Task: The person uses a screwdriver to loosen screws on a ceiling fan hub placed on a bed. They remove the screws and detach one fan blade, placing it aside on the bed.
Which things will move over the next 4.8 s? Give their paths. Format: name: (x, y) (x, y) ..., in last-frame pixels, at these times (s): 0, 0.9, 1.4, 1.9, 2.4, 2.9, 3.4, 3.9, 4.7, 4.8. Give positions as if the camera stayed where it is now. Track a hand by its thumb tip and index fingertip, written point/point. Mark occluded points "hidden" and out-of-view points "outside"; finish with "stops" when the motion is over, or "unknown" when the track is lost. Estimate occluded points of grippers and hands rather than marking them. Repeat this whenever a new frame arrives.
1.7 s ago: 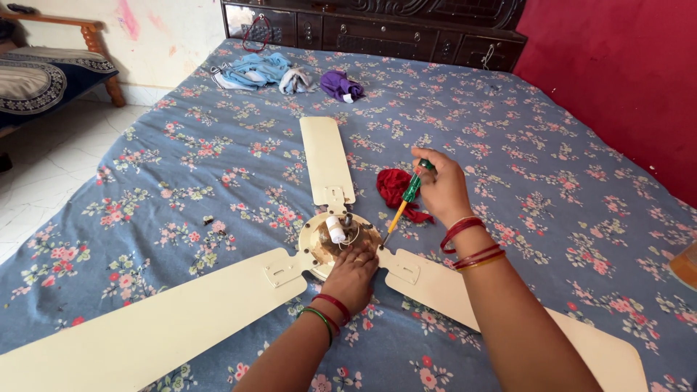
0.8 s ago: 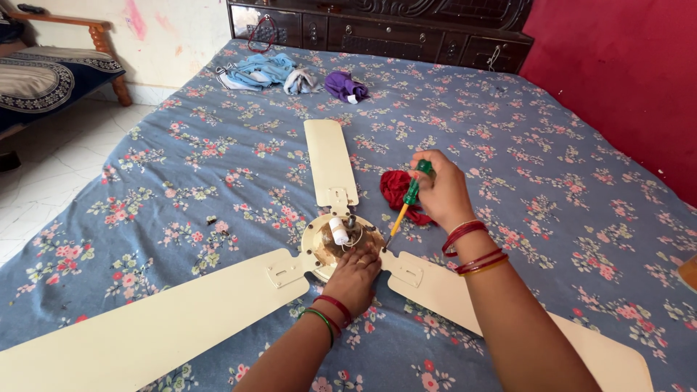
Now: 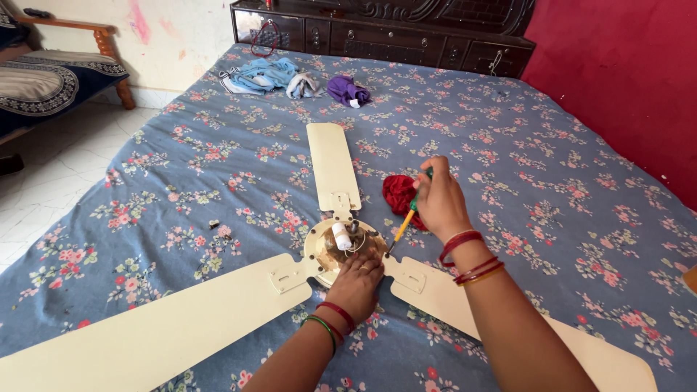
green-handled screwdriver with yellow shaft: (411, 212) (409, 210) (411, 213) (413, 214) (418, 218) (410, 215) (415, 212) (415, 213) (440, 194) (447, 185)
right hand: (422, 177)/(428, 169) (417, 180)/(417, 165) (413, 174)/(420, 165) (424, 179)/(413, 170) (419, 174)/(435, 165) (409, 181)/(412, 176) (418, 174)/(437, 168) (428, 181)/(421, 173) (474, 163)/(473, 164) (486, 161)/(481, 165)

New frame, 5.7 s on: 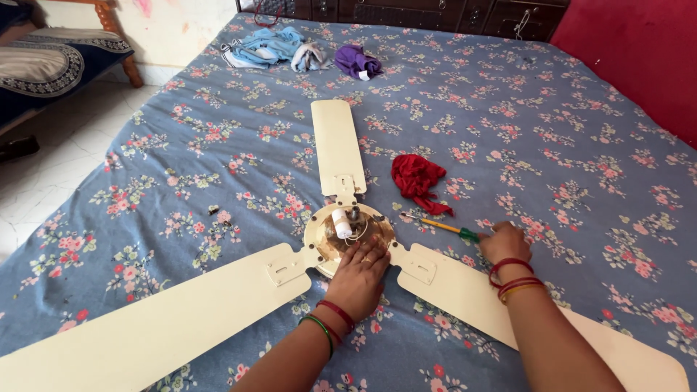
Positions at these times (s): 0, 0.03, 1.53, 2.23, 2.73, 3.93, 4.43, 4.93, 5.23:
right hand: (482, 233)/(492, 227) (480, 232)/(491, 225) (401, 245)/(397, 244) (405, 246)/(399, 245) (398, 253)/(397, 236) (401, 247)/(394, 245) (399, 244)/(396, 242) (401, 248)/(394, 235) (400, 245)/(401, 244)

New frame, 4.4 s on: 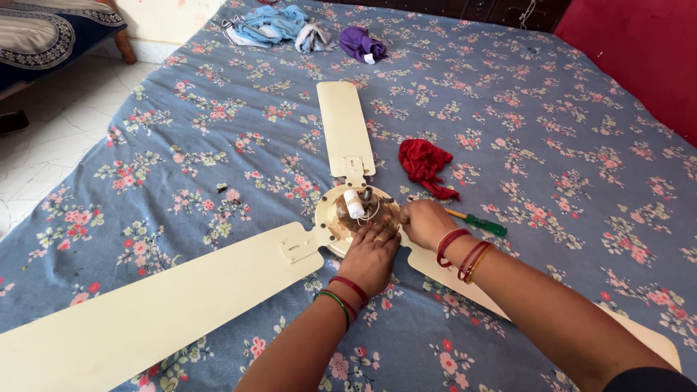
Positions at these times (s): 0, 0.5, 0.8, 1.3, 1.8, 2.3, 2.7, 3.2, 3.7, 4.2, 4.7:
small dark metal screw: hidden hidden hidden hidden hidden hidden hidden (434, 214) (419, 228) (359, 222) (252, 193)
left hand: (386, 259)/(397, 235) (385, 259)/(398, 234) (386, 260)/(397, 234) (385, 259)/(398, 234) (386, 258)/(398, 235) (386, 259)/(397, 235) (385, 258)/(398, 235) (391, 270)/(400, 235) (408, 240)/(408, 229) (354, 223)/(355, 221) (248, 195)/(246, 208)
right hand: (406, 224)/(403, 222) (408, 228)/(402, 216) (407, 226)/(408, 224) (407, 223)/(408, 221) (411, 228)/(402, 226) (408, 226)/(406, 224) (413, 222)/(410, 219) (446, 212)/(441, 207) (425, 233)/(425, 225) (363, 229)/(359, 214) (255, 198)/(255, 191)

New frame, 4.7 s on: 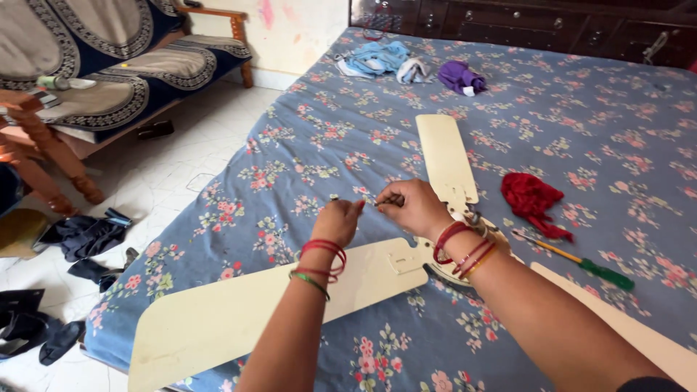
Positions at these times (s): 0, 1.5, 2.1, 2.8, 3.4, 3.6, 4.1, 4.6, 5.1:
cream fan blade: (626, 328) (626, 328) (626, 328) (626, 328) (626, 328) (626, 328) (652, 374) (668, 357) outside
small dark metal screw: (378, 204) (351, 200) stops
left hand: (363, 206)/(358, 217) (349, 235)/(348, 229) (350, 233)/(347, 226) (363, 225)/(355, 213) (491, 266)/(493, 241) (488, 295)/(494, 268) (483, 306)/(487, 272) (481, 307)/(487, 270) (509, 281)/(506, 261)
right hand: (380, 208)/(379, 202) (354, 201)/(353, 201) (355, 203)/(352, 198) (394, 205)/(397, 192) (518, 250)/(526, 230) (523, 283)/(542, 240) (527, 329)/(535, 259) (554, 321)/(543, 254) (581, 339)/(529, 275)

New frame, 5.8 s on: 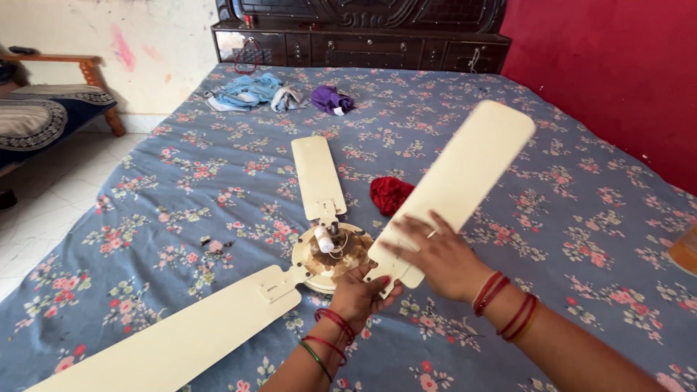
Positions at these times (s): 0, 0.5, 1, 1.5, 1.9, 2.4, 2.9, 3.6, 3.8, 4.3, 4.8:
cream fan blade: (460, 187) (489, 129) (505, 161) (481, 184) (473, 196) stops
left hand: (386, 278)/(389, 267) (461, 247)/(453, 235) (433, 300)/(429, 266) (425, 305)/(421, 262) (425, 305)/(420, 264) (425, 306)/(420, 262) (425, 305)/(419, 263) (397, 245)/(389, 223) (367, 237)/(349, 205) (345, 246)/(304, 217) (358, 280)/(318, 233)
right hand: (428, 263)/(384, 239) (472, 229)/(475, 217) (538, 211)/(537, 203) (520, 219)/(519, 216) (512, 227)/(511, 225) (514, 232)/(517, 232) (503, 232)/(512, 226) (434, 215)/(441, 195) (410, 214)/(416, 192) (381, 244)/(397, 217) (396, 251)/(394, 236)

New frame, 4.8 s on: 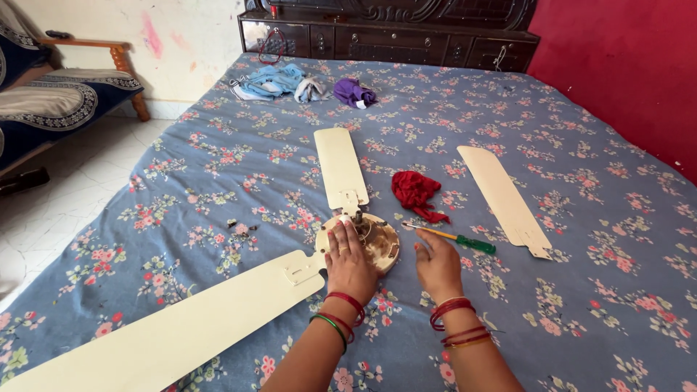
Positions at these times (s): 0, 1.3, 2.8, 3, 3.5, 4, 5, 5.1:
left hand: (380, 271)/(344, 223) (366, 264)/(351, 225) (375, 230)/(381, 235) (346, 229)/(351, 234) (238, 226)/(239, 219) (248, 235)/(246, 229) (321, 231)/(329, 226) (325, 234)/(329, 228)
right hand: (419, 246)/(418, 231) (408, 239)/(404, 239) (382, 239)/(377, 219) (352, 233)/(348, 220) (271, 209)/(270, 202) (276, 216)/(274, 206) (343, 234)/(331, 220) (347, 235)/(334, 221)

